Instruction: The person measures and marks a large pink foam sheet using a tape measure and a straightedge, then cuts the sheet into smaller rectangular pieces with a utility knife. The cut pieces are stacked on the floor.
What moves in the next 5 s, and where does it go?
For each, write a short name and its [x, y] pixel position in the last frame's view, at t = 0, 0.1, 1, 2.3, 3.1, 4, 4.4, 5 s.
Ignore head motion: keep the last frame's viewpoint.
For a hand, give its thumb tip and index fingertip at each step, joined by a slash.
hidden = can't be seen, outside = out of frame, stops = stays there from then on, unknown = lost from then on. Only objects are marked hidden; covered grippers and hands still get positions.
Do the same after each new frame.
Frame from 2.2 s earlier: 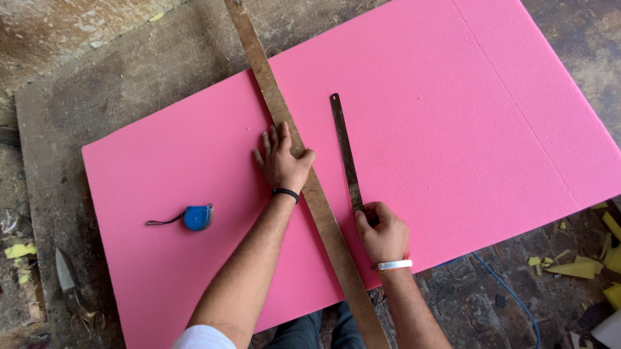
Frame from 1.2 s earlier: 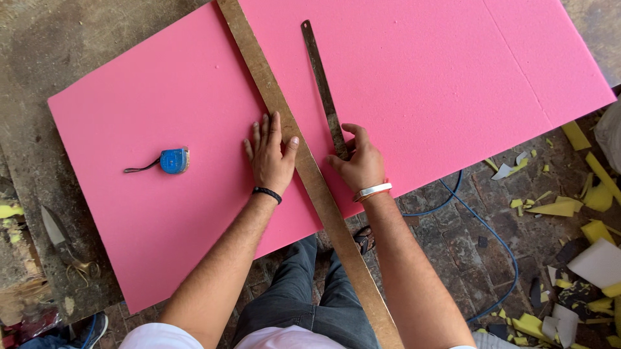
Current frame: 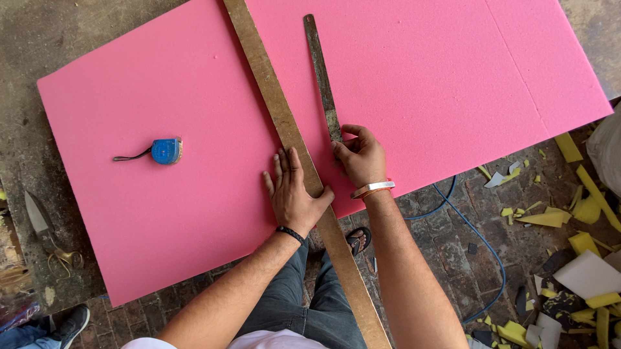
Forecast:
long flat steel cutting blade: [323, 83] [323, 84] [322, 83] [284, 78] [321, 173] [327, 152] [258, 12] [275, 56]
left hand: [329, 187]/[290, 146] [330, 188]/[289, 146] [287, 121]/[260, 57] [290, 113]/[267, 53] [301, 161]/[281, 95] [306, 163]/[272, 87] [308, 170]/[273, 93] [305, 168]/[271, 91]
right hand: [335, 144]/[343, 129] [335, 144]/[343, 129] [334, 130]/[338, 125] [298, 108]/[289, 82] [329, 208]/[328, 180] [351, 217]/[351, 184] [278, 56]/[274, 31] [286, 84]/[280, 60]

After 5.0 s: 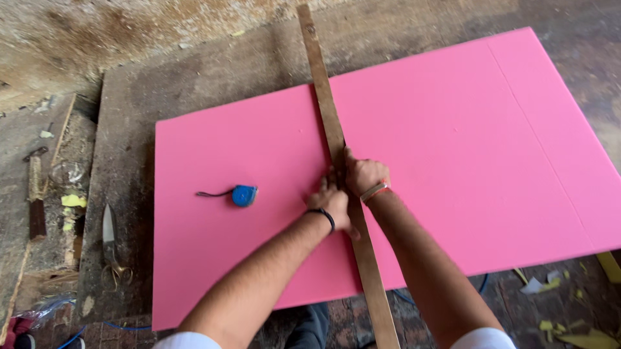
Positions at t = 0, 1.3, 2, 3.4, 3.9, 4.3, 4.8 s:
long wooden straightedge: [351, 199] [351, 199] [458, 176] [471, 173] stops
long flat steel cutting blade: [344, 143] [392, 253] [518, 219] [337, 94] [348, 134] [346, 131] [368, 211]
left hand: [355, 242]/[337, 171] [349, 279]/[331, 236] [348, 255]/[324, 217] [336, 138]/[321, 110] [334, 131]/[319, 106] [350, 237]/[325, 204] [346, 220]/[323, 188]
right hand: [350, 166]/[348, 147] [388, 299]/[385, 300] [519, 261]/[520, 258] [347, 130]/[345, 111] [354, 159]/[350, 135] [352, 152]/[349, 133] [377, 241]/[374, 218]

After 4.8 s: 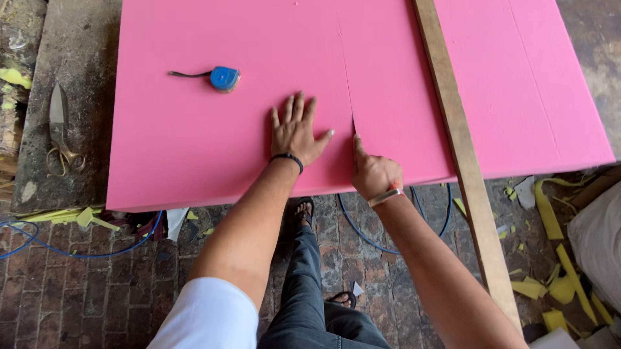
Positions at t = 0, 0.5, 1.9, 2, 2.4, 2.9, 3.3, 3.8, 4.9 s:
long flat steel cutting blade: [354, 126] [363, 192] [352, 13] [345, 2] outside [337, 12] [345, 50] [350, 94] [367, 242]
left hand: [331, 133]/[311, 96] [331, 129]/[311, 93] [326, 58]/[307, 26] [327, 48]/[308, 16] [328, 51]/[308, 20] [329, 53]/[309, 20] [331, 93]/[312, 59] [336, 138]/[314, 100] [333, 129]/[311, 93]
right hand: [359, 158]/[359, 135] [365, 225]/[368, 201] [356, 68]/[362, 38] [350, 57]/[355, 30] [340, 38]/[344, 16] [337, 50]/[344, 19] [349, 76]/[348, 53] [356, 123]/[354, 97] [375, 299]/[377, 274]

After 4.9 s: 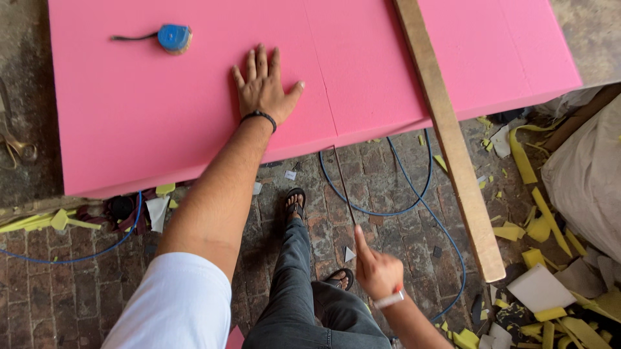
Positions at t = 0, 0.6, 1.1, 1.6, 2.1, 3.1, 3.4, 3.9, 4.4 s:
long flat steel cutting blade: [347, 199] [319, 18] outside outside outside [338, 157] [342, 179] [360, 202] outside
left hand: [300, 84]/[272, 47] [292, 42]/[273, 6] [287, 6]/outside [288, 1]/outside [305, 73]/[282, 39] [301, 88]/[278, 55] [300, 89]/[277, 56] [305, 96]/[283, 61] outside
right hand: [359, 253]/[359, 228] [332, 81]/[335, 49] outside [297, 6]/outside [309, 19]/outside [347, 197]/[344, 170] [351, 223]/[352, 200] [381, 255]/[388, 226] [312, 11]/outside

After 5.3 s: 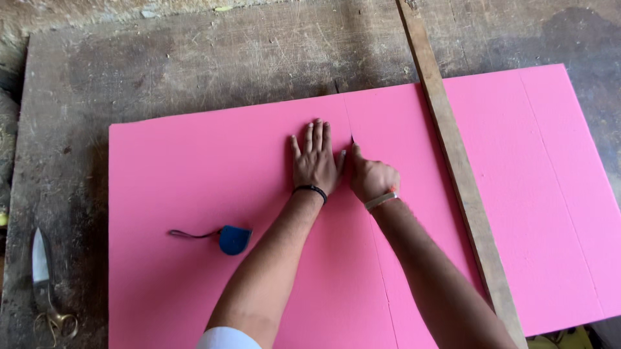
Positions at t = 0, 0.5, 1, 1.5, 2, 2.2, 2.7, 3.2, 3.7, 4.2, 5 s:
long flat steel cutting blade: [352, 140] [353, 156] [381, 278] outside outside outside [365, 134] [347, 103] [350, 129] [362, 186] [390, 345]
left hand: [343, 151]/[324, 121] [358, 270]/[328, 231] [351, 245]/[329, 214] [350, 247]/[330, 217] [347, 246]/[329, 218] [353, 253]/[331, 219] [345, 180]/[330, 145] [342, 186]/[328, 152] [342, 184]/[328, 149] [365, 278]/[339, 236] [359, 327]/[329, 287]
right hand: [355, 166]/[356, 146] [361, 177]/[355, 156] [387, 298]/[382, 267] outside outside outside [370, 184]/[376, 157] [354, 147]/[357, 123] [361, 157]/[355, 136] [371, 206]/[362, 180] outside/[391, 339]

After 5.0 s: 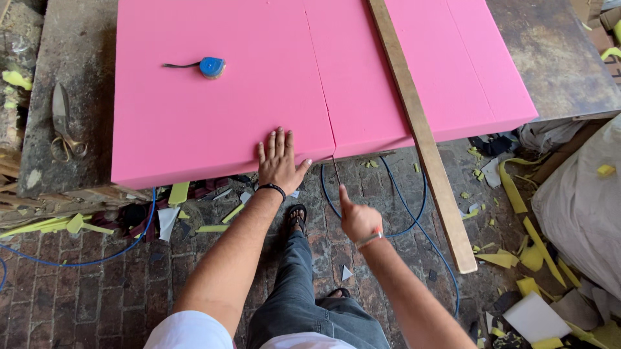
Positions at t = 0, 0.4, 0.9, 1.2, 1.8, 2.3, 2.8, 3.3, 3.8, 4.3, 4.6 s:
long flat steel cutting blade: [337, 172] [353, 234] [372, 78] [374, 61] stops
blue tape measure: [212, 67] [212, 67] [212, 67] [212, 67] [212, 67] [211, 68] [336, 67] [351, 49] stops
square pink foam piece: [218, 73] [218, 73] [218, 73] [218, 73] [218, 73] [218, 73] [218, 73] [218, 73] [215, 75] [172, 71] [170, 65]
left hand: [311, 156]/[288, 125] [299, 187]/[283, 150] [290, 140]/[287, 125] [284, 143]/[285, 134] [269, 143]/[265, 136] [218, 94]/[206, 68] [336, 91]/[333, 76] [283, 122]/[268, 105] [224, 153]/[239, 164] [165, 142]/[165, 152] [164, 132]/[160, 138]
right hand: [343, 207]/[342, 184] [368, 291]/[373, 260] [378, 151]/[420, 123] [381, 135]/[404, 122] [348, 76]/[351, 67] [345, 100]/[352, 87] [362, 104]/[371, 95] [335, 98]/[333, 84] [312, 100]/[312, 87] [317, 83]/[319, 75] [290, 90]/[289, 105]

